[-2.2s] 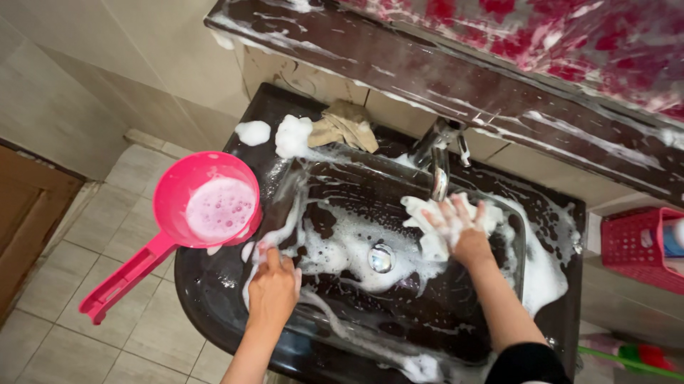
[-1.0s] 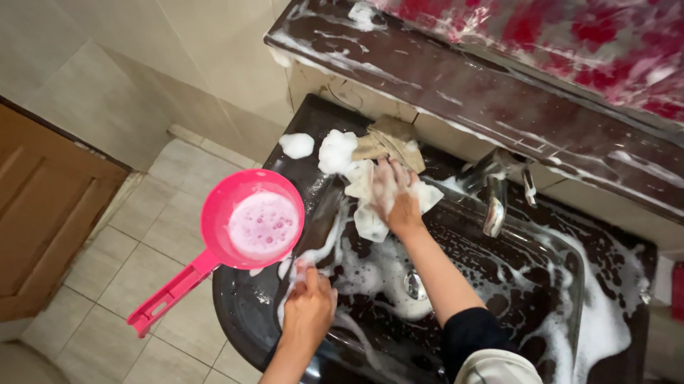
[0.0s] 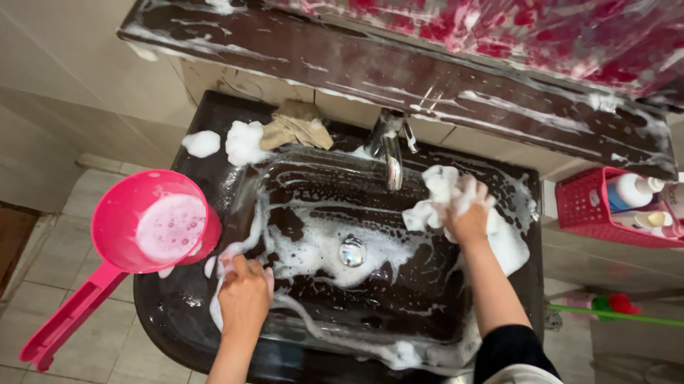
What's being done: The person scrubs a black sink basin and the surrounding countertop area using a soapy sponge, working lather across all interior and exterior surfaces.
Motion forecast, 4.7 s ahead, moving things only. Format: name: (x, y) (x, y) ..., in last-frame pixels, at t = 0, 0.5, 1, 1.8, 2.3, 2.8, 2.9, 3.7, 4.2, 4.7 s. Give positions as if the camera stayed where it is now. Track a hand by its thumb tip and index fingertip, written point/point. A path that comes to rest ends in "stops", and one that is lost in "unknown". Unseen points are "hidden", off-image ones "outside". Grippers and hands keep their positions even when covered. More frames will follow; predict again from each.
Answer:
white soapy cloth: (447, 203) (413, 206) (361, 191) (315, 192) (408, 233) (393, 231) (400, 246) (408, 224) (404, 269) (389, 310)
left hand: (267, 269)/(250, 272) (268, 267)/(249, 271) (266, 268)/(249, 271) (270, 274)/(253, 270) (269, 272)/(252, 271) (267, 273)/(250, 274) (267, 274)/(251, 274) (268, 270)/(253, 268) (272, 270)/(255, 268) (355, 329)/(347, 313)
right hand: (434, 204)/(448, 184) (403, 203)/(414, 170) (353, 196)/(352, 159) (313, 193)/(288, 183) (391, 237)/(383, 221) (404, 227)/(391, 212) (406, 243)/(395, 226) (399, 229)/(388, 217) (397, 267)/(392, 247) (376, 319)/(384, 301)

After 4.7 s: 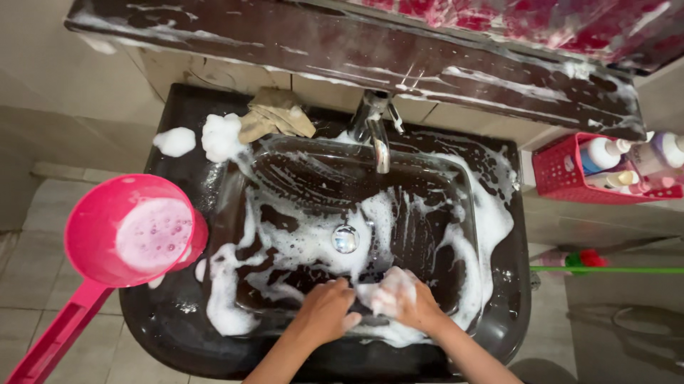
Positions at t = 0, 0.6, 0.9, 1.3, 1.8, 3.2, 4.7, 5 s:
white soapy cloth: (389, 294) (409, 206) (407, 214) (404, 271) (414, 270) (420, 286) (438, 243) (450, 292)
left hand: (358, 317)/(347, 303) (373, 320)/(363, 304) (369, 323)/(360, 302) (368, 318)/(362, 296) (367, 322)/(361, 299) (371, 321)/(364, 300) (381, 321)/(376, 295) (438, 327)/(437, 265)
right hand: (377, 305)/(383, 286) (395, 217)/(376, 198) (386, 230)/(383, 207) (386, 276)/(387, 263) (401, 278)/(394, 257) (395, 293)/(398, 282) (409, 264)/(416, 236) (435, 297)/(440, 268)

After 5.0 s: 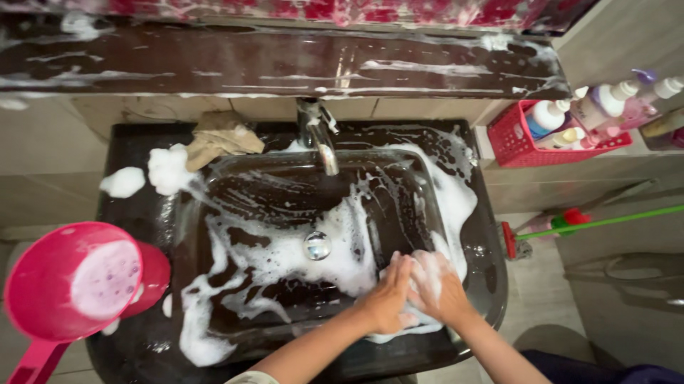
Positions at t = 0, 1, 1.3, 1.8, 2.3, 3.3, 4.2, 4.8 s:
white soapy cloth: (419, 283) (404, 165) (406, 165) (404, 258) (427, 275) (399, 169) (420, 281) (413, 234)
left hand: (414, 320)/(403, 259) (388, 184)/(404, 152) (397, 174)/(407, 150) (404, 268)/(401, 232) (425, 294)/(419, 246) (390, 185)/(385, 147) (427, 304)/(406, 257) (410, 247)/(411, 211)
right hand: (406, 291)/(405, 261) (397, 177)/(398, 141) (400, 169)/(402, 149) (404, 252)/(394, 232) (417, 296)/(423, 245) (397, 186)/(394, 148) (424, 275)/(415, 251) (410, 247)/(406, 202)

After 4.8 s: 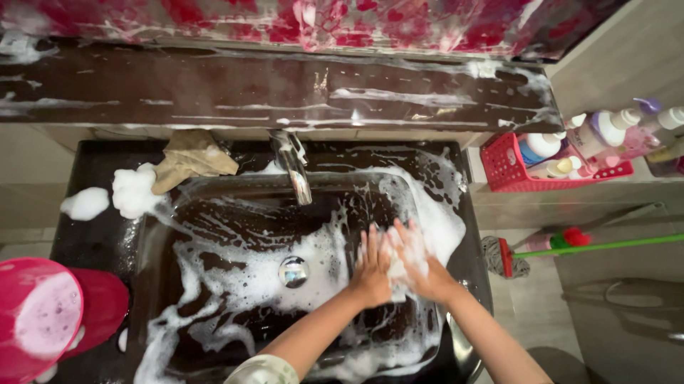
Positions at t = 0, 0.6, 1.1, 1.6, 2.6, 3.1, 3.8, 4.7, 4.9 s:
white soapy cloth: (398, 265) (387, 202) (394, 241) (406, 311) (386, 209) (383, 203) (405, 302) (398, 252) (390, 218)
left hand: (395, 277)/(398, 239) (374, 215)/(379, 184) (398, 266)/(399, 223) (409, 345)/(391, 287) (385, 230)/(382, 195) (379, 225)/(377, 189) (399, 310)/(386, 277) (377, 256)/(384, 214) (367, 217)/(378, 183)
right hand: (394, 279)/(391, 232) (389, 215)/(381, 174) (395, 251)/(391, 217) (402, 325)/(403, 282) (384, 233)/(389, 183) (382, 220)/(384, 174) (403, 307)/(402, 274) (393, 254)/(388, 217) (387, 219)/(382, 188)

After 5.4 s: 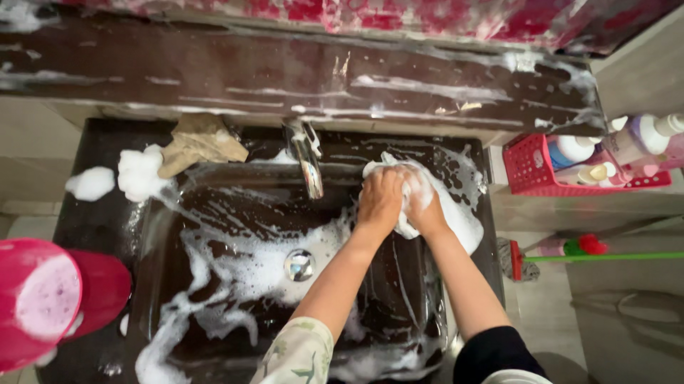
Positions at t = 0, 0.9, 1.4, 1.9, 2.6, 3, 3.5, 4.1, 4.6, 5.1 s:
white soapy cloth: (402, 196) (418, 310) (408, 228) (375, 187) (266, 194) (209, 193) (201, 215) (232, 323) (243, 303) (252, 234)
left hand: (398, 186)/(398, 172) (419, 322)/(403, 274) (402, 243)/(398, 198) (368, 202)/(368, 173) (264, 202)/(252, 177) (203, 203)/(179, 181) (198, 231)/(166, 202) (239, 343)/(217, 294) (230, 310)/(234, 277) (234, 245)/(238, 219)
right hand: (402, 193)/(398, 168) (410, 339)/(412, 284) (402, 245)/(402, 203) (368, 193)/(365, 164) (268, 197)/(260, 170) (212, 204)/(188, 177) (207, 237)/(174, 197) (227, 349)/(224, 321) (234, 309)/(235, 304) (255, 242)/(250, 224)

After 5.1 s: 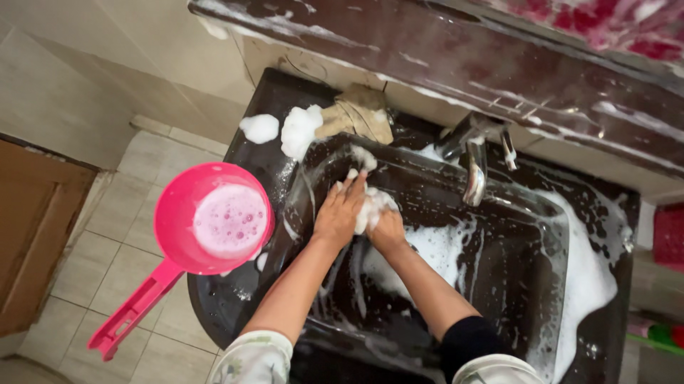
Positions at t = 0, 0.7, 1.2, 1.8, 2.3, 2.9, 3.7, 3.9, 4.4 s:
white soapy cloth: (369, 208) (352, 301) (335, 297) (358, 196) (357, 218) (349, 308) (346, 207) (351, 183) (344, 221)
left hand: (352, 212)/(363, 190) (342, 307)/(341, 275) (316, 296)/(324, 259) (340, 198)/(350, 168) (340, 236)/(349, 192) (344, 325)/(336, 271) (325, 222)/(333, 181) (332, 191)/(338, 154) (338, 241)/(341, 190)
right hand: (366, 216)/(367, 198) (341, 319)/(337, 285) (330, 326)/(320, 295) (336, 223)/(340, 183) (326, 252)/(329, 228) (335, 326)/(348, 331) (323, 246)/(321, 206) (324, 220)/(324, 176) (311, 246)/(315, 216)

